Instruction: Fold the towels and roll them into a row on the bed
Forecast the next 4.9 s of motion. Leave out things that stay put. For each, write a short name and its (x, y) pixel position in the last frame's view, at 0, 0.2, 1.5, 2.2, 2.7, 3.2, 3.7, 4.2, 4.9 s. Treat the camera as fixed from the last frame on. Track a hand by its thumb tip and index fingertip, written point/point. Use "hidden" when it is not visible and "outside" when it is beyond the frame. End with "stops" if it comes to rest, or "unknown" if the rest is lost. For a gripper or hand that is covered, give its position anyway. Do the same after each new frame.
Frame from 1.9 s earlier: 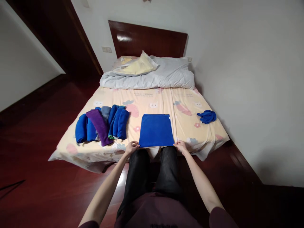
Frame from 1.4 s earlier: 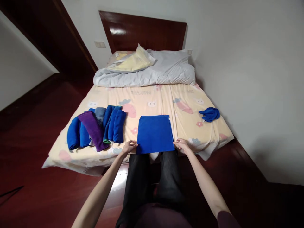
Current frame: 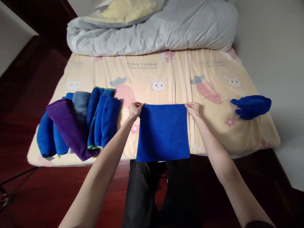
blue towel: (163, 132) (164, 132) (160, 126) (159, 129) (159, 129) (160, 129) (160, 129) (159, 133) (158, 134)
left hand: (144, 104)/(143, 105) (145, 105)/(144, 106) (149, 109)/(142, 101) (143, 157)/(138, 145) (134, 170)/(134, 158) (135, 164)/(139, 154) (134, 161)/(136, 154) (136, 162)/(136, 154) (133, 162)/(137, 154)
right hand: (184, 104)/(185, 105) (184, 105)/(184, 105) (170, 107)/(173, 99) (177, 139)/(180, 128) (191, 158)/(191, 149) (186, 156)/(185, 149) (186, 156)/(184, 149) (187, 158)/(184, 152) (187, 158)/(180, 148)

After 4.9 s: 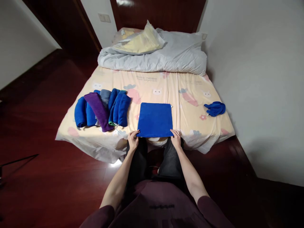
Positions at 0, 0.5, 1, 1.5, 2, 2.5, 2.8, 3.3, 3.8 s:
left hand: (137, 136)/(140, 132) (138, 132)/(139, 131) (138, 129)/(138, 133) (138, 128)/(138, 133) (138, 128)/(138, 132) (137, 128)/(137, 131) (138, 128)/(138, 130) (139, 130)/(142, 130) (140, 134)/(143, 128)
right hand: (174, 136)/(169, 129) (173, 132)/(170, 130) (173, 130)/(172, 132) (173, 130)/(172, 133) (173, 130)/(172, 132) (174, 129)/(173, 131) (173, 129)/(173, 131) (173, 131)/(170, 129) (172, 134)/(170, 128)

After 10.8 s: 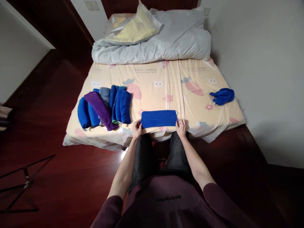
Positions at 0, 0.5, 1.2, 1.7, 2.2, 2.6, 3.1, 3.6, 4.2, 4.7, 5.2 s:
left hand: (142, 123)/(141, 120) (142, 123)/(144, 122) (145, 128)/(145, 121) (144, 125)/(144, 122) (143, 123)/(142, 124) (141, 121)/(142, 123) (141, 121)/(141, 121) (142, 122)/(141, 122) (142, 123)/(139, 124) (153, 132)/(154, 133) unknown

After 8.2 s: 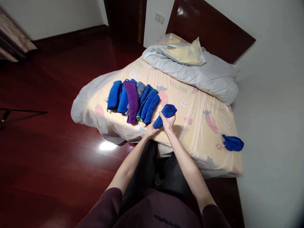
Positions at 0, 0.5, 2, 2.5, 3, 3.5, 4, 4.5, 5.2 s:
blue towel: (164, 115) (164, 114) (155, 109) stops
blue towel: (233, 143) (233, 143) (233, 143) (233, 143) (225, 146) (198, 167) (197, 176) (170, 188) (153, 186)
left hand: (159, 129)/(158, 124) (160, 130)/(154, 120) (166, 116)/(168, 113) unknown
right hand: (160, 111)/(167, 110) (160, 114)/(175, 109) (211, 149)/(212, 145) (225, 150)/(227, 150) (208, 156)/(206, 153) (180, 190)/(176, 191) (169, 195)/(168, 194) (184, 202)/(181, 200) (191, 218)/(190, 222)

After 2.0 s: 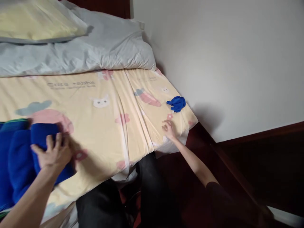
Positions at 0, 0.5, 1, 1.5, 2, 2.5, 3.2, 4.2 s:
blue towel: (50, 149) (45, 151) (40, 155) stops
blue towel: (177, 104) (177, 104) (172, 114) (152, 179) (146, 216) outside outside outside
right hand: (163, 128)/(161, 124) (176, 114)/(177, 113) (165, 136)/(162, 136) (150, 226)/outside outside outside outside (195, 199)/(201, 200)

